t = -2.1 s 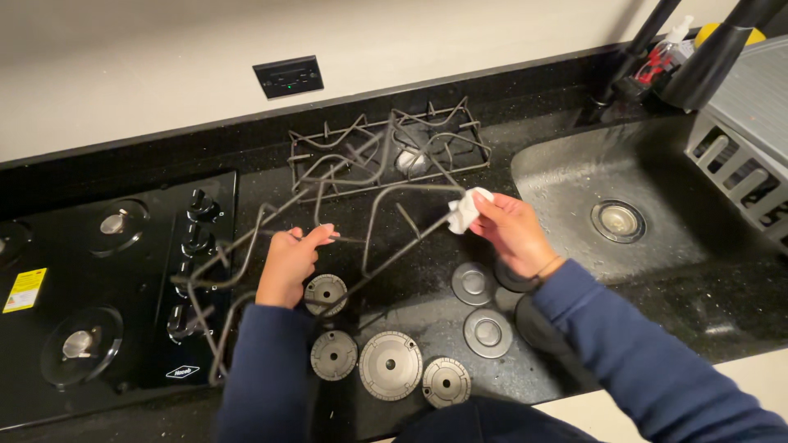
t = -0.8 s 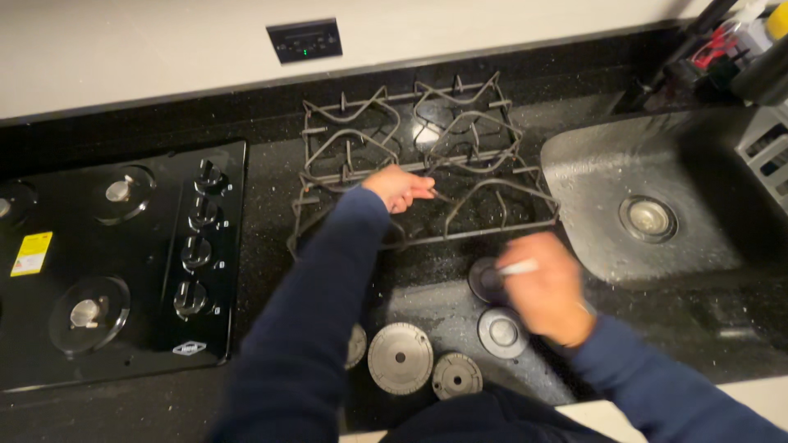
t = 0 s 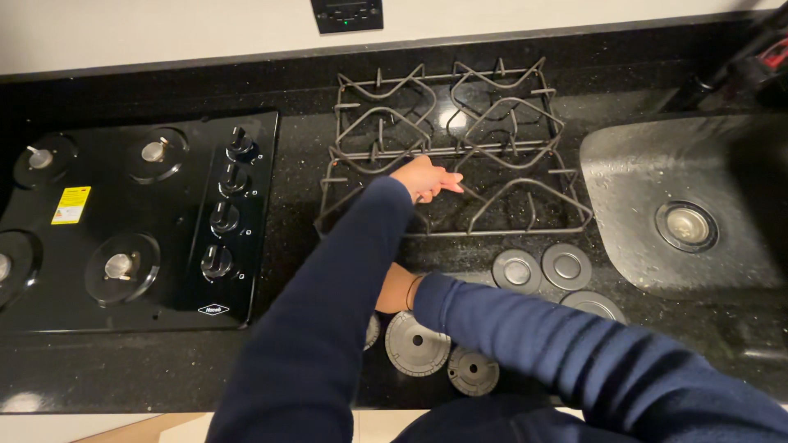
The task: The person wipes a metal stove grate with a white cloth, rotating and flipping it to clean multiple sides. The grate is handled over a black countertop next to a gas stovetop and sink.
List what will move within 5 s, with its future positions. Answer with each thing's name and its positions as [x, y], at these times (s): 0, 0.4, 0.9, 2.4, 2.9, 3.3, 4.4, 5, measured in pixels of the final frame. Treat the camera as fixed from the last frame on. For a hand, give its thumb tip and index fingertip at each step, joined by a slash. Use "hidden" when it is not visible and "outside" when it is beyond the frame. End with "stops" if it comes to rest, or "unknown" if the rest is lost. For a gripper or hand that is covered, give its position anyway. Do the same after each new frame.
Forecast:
white cloth: hidden hidden hidden [490, 194] [458, 195] [466, 194] [582, 147] [566, 139]
left hand: [462, 180]/[448, 182] [461, 184]/[442, 182] [431, 178]/[408, 170] [470, 179]/[468, 178] [471, 176]/[455, 176] [465, 183]/[459, 184] [366, 154]/[351, 140] [402, 134]/[383, 133]
right hand: [365, 288]/[371, 284] [461, 252]/[447, 249] [547, 198]/[570, 185] [514, 187]/[505, 169] [487, 187]/[484, 182] [473, 190]/[479, 186] [550, 138]/[574, 131] [551, 117]/[558, 121]

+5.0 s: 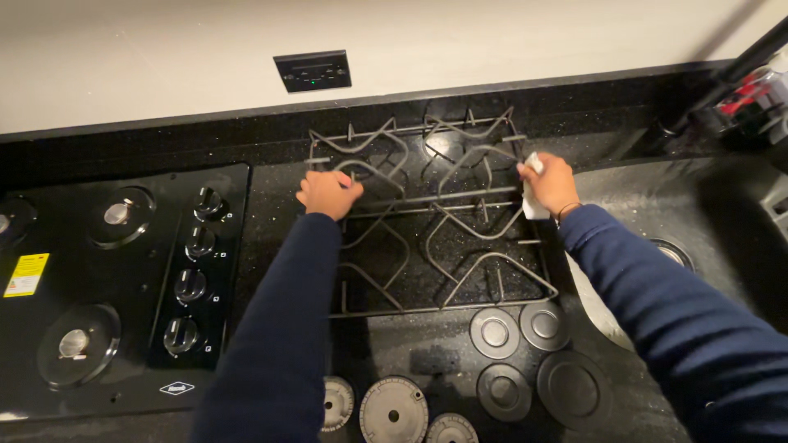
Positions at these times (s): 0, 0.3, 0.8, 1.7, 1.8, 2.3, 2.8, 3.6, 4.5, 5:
dark metal stove grate: [431, 256] [431, 256] [409, 262] [406, 194] [404, 187] [402, 170] stops
dark metal stove grate: [416, 164] [410, 165] [398, 127] [358, 89] [360, 97] [376, 131] [388, 181] [400, 266] [424, 244] [468, 238]
white cloth: [533, 187] [537, 179] [487, 265] [470, 185] [468, 179] [467, 161] [495, 152] [554, 257] [472, 237] [518, 222]
left hand: [368, 190]/[348, 188] [343, 177]/[332, 186] [295, 173]/[287, 187] [236, 180]/[245, 195] [233, 186]/[244, 200] [254, 219]/[261, 233] [282, 246]/[274, 261] [306, 306]/[301, 319] [340, 294]/[337, 305] [370, 289]/[368, 301]
right hand: [516, 166]/[524, 168] [517, 158]/[529, 156] [463, 279]/[473, 259] [448, 192]/[455, 186] [447, 186]/[454, 179] [443, 170]/[452, 162] [472, 156]/[484, 133] [625, 256]/[608, 259] [551, 227]/[498, 223] [607, 175]/[548, 179]

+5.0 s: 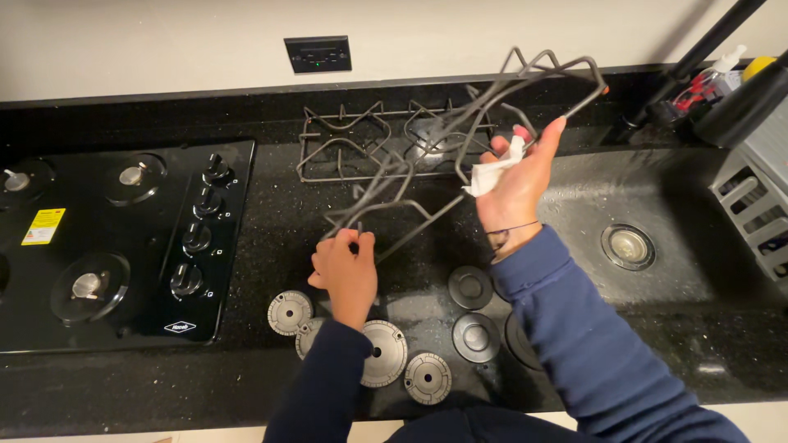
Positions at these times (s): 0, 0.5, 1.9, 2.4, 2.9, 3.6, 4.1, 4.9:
dark metal stove grate: [449, 160] [439, 138] [405, 141] [399, 139] [396, 153] [404, 153] [407, 139] [398, 137]
white cloth: [495, 170] [491, 156] [476, 131] [488, 112] [465, 126] [470, 147] [468, 142] [454, 165]
left hand: [366, 235]/[364, 248] [380, 243]/[356, 235] [402, 207]/[388, 183] [408, 206]/[390, 199] [416, 210]/[395, 205] [417, 216]/[394, 206] [415, 209]/[396, 199] [414, 204]/[391, 195]
right hand: [566, 124]/[520, 133] [542, 97]/[521, 72] [490, 121]/[482, 109] [525, 101]/[515, 93] [472, 121]/[457, 118] [483, 145]/[470, 140] [480, 134]/[468, 133] [463, 153]/[446, 149]

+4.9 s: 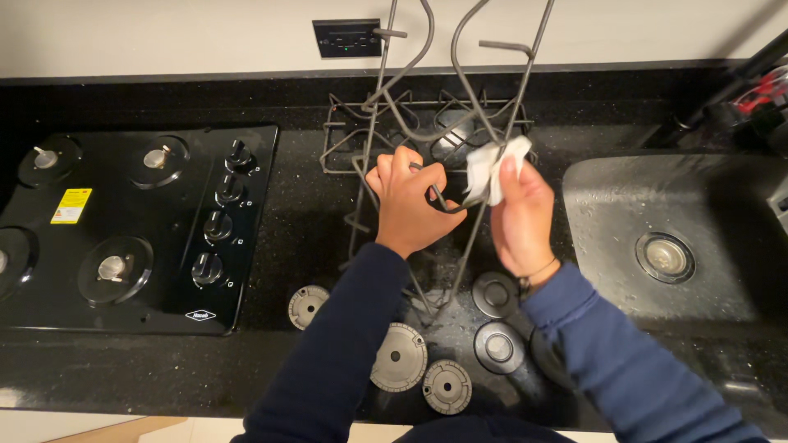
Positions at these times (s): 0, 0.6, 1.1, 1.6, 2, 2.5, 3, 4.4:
dark metal stove grate: [437, 135] [427, 127] [423, 134] [409, 121] [425, 131] [428, 139] [417, 136] [425, 170]
white cloth: [495, 169] [481, 169] [484, 134] [465, 208] [492, 129] [495, 135] [472, 227] [487, 158]
left hand: [449, 207]/[427, 198] [446, 192]/[420, 187] [444, 190]/[419, 187] [436, 175]/[409, 174] [448, 193]/[432, 189] [449, 203]/[422, 198] [446, 190]/[419, 188] [434, 232]/[415, 227]
right hand: [507, 156]/[488, 150] [490, 158]/[476, 155] [498, 117]/[479, 116] [474, 203]/[464, 203] [506, 116]/[485, 116] [507, 120]/[484, 119] [479, 215]/[467, 220] [497, 150]/[482, 149]

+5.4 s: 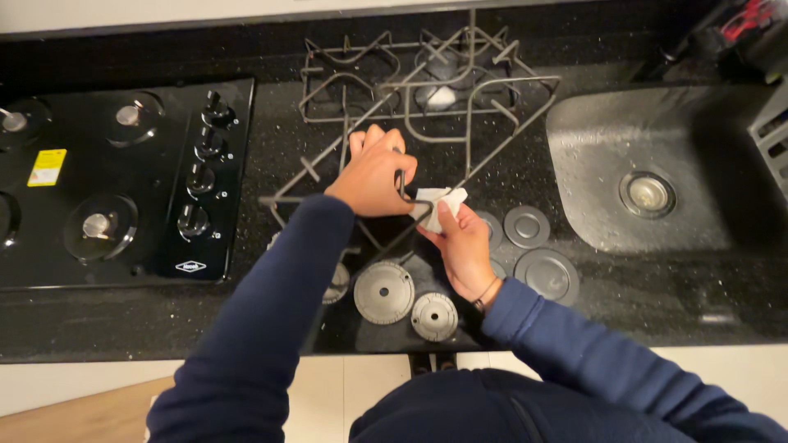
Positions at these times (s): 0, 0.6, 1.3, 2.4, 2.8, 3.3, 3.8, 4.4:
dark metal stove grate: [412, 148] [435, 147] [417, 115] [343, 127] [331, 129] [326, 125] [337, 133] [343, 140]
white cloth: [438, 207] [404, 249] [405, 255] [465, 149] [489, 125] [464, 166] [478, 136] [475, 115]
left hand: [407, 203]/[394, 186] [431, 198]/[416, 179] [437, 159]/[414, 149] [382, 98]/[347, 117] [370, 105]/[348, 126] [355, 73]/[351, 96] [360, 84]/[359, 99] [363, 85]/[362, 102]
right hand: [442, 200]/[431, 202] [416, 251]/[406, 254] [411, 253]/[403, 256] [474, 146]/[459, 146] [497, 120]/[481, 116] [473, 166]/[457, 172] [489, 122]/[472, 125] [488, 98]/[470, 101]

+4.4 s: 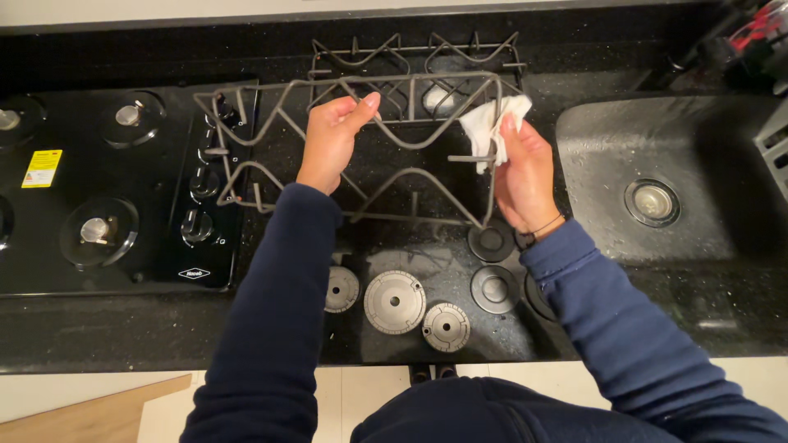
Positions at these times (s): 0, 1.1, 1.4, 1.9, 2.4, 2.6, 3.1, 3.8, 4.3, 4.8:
dark metal stove grate: [357, 150] [341, 133] [353, 143] [354, 148] [333, 127] [340, 141] [327, 119] [353, 97] [357, 80] [393, 88]
white cloth: [494, 128] [484, 150] [494, 117] [492, 108] [482, 143] [486, 109] [482, 127] [500, 111] [481, 112] [465, 145]
left hand: [380, 95]/[377, 112] [364, 89]/[363, 100] [378, 90]/[376, 100] [370, 103]/[368, 114] [335, 73]/[338, 90] [355, 90]/[352, 104] [331, 59]/[338, 77] [343, 41]/[355, 58] [348, 4]/[360, 21] [387, 10]/[399, 34]
right hand: [508, 112]/[489, 113] [496, 138]/[479, 141] [510, 107]/[490, 111] [506, 87]/[488, 96] [490, 129]/[472, 135] [499, 89]/[481, 105] [490, 121]/[482, 123] [514, 103]/[497, 102] [479, 105]/[464, 98] [478, 125]/[459, 129]

